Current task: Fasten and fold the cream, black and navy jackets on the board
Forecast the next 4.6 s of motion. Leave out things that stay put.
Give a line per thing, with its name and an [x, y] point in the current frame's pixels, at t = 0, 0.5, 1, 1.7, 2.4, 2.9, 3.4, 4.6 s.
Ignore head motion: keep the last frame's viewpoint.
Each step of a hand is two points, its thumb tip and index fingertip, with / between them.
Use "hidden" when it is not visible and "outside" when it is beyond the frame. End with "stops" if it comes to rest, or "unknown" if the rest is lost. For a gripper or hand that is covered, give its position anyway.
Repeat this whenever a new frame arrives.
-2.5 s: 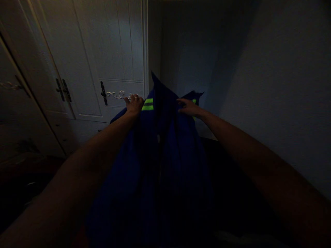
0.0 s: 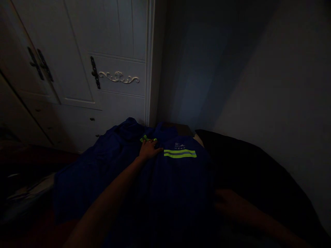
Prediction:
navy jacket with neon reflective stripes: [163, 189] [166, 187] [167, 184] [163, 180] [167, 179] [166, 177] [171, 176] [173, 176]
left hand: [163, 149]/[158, 142] [163, 147]/[158, 142] [162, 146]/[158, 142] [158, 141]/[156, 145] [165, 129]/[157, 127] [149, 124]/[151, 126] [145, 124]/[146, 122] [153, 128]/[154, 127]

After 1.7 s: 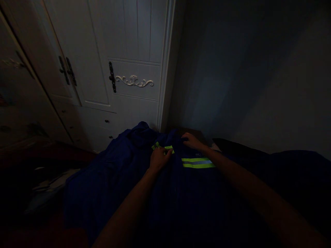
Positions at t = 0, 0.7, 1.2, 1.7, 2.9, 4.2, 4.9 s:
navy jacket with neon reflective stripes: [176, 196] [181, 195] [180, 193] [186, 192] stops
left hand: [172, 149]/[169, 153] [179, 136]/[170, 133] [162, 130]/[164, 132] [157, 129]/[158, 127] [166, 134]/[167, 133] [175, 136]/[168, 139] [175, 138]/[171, 141]
right hand: [184, 143]/[180, 140] [197, 144]/[198, 145] [203, 137]/[200, 140] [210, 136]/[208, 138] [207, 142]/[203, 138] [205, 140]/[210, 145] [209, 148]/[204, 147]

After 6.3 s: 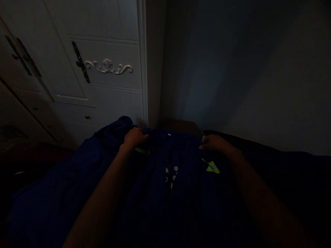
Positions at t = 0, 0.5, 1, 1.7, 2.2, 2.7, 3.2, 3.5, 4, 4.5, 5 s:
left hand: [147, 135]/[144, 137] [146, 126]/[147, 130] [155, 135]/[158, 130] [158, 141]/[160, 139] [158, 140]/[161, 139] [158, 141]/[160, 139] [158, 141]/[160, 139] [158, 141]/[160, 139] [158, 141]/[160, 139] [158, 141]/[160, 139] [164, 142]/[161, 138]
right hand: [200, 149]/[203, 149] [196, 130]/[201, 134] [191, 137]/[190, 134] [183, 153]/[181, 154] [184, 153]/[181, 154] [183, 153]/[181, 154] [183, 153]/[181, 154] [183, 153]/[181, 154] [183, 153]/[181, 153] [181, 152]/[178, 149] [176, 151]/[171, 149]

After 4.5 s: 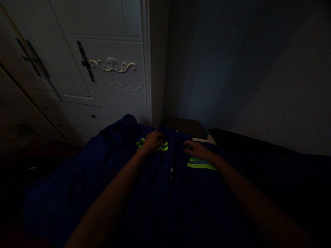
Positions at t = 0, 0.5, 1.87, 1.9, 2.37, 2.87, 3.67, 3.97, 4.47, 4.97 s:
navy jacket with neon reflective stripes: [171, 193] [169, 192] outside outside [162, 216] [161, 218] outside outside outside outside
left hand: [162, 139]/[164, 137] [168, 141]/[165, 136] [171, 215]/[178, 207] [165, 241]/[173, 230] outside unknown
right hand: [185, 151]/[182, 147] [181, 149]/[176, 148] outside outside outside outside outside outside outside outside

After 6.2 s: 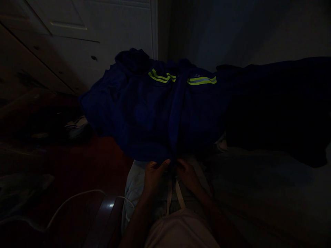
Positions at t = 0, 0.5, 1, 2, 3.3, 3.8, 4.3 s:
navy jacket with neon reflective stripes: [176, 114] [175, 113] [176, 113] [176, 114] [173, 120] [173, 113] [174, 110]
left hand: [170, 160]/[166, 167] [164, 160]/[158, 172] [167, 164]/[170, 170] [170, 167]/[171, 176] [159, 164]/[156, 174] [166, 128]/[166, 136] [168, 76]/[169, 77]
right hand: [174, 166]/[173, 161] [180, 158]/[180, 158] [179, 159]/[182, 151] [179, 168]/[178, 170] [174, 176]/[166, 164] [179, 87]/[181, 83] [181, 73]/[186, 74]

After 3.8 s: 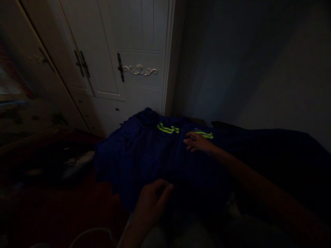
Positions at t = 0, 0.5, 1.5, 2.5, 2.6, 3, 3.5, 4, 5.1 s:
navy jacket with neon reflective stripes: [178, 167] [180, 159] [179, 153] [181, 152] [181, 152] [181, 152] [181, 153] [180, 155] [175, 152]
left hand: [172, 185]/[172, 193] [174, 130]/[175, 130] [177, 123]/[176, 123] [180, 123]/[180, 121] [180, 123]/[180, 121] [180, 124]/[181, 122] [181, 126]/[180, 124] [176, 125]/[175, 123] [174, 127]/[174, 126]
right hand: [184, 141]/[185, 136] [185, 127]/[188, 127] [182, 125]/[182, 122] [183, 123]/[182, 124] [183, 123]/[182, 124] [184, 124]/[182, 122] [185, 126]/[182, 125] [182, 125]/[183, 121] [172, 163]/[172, 165]

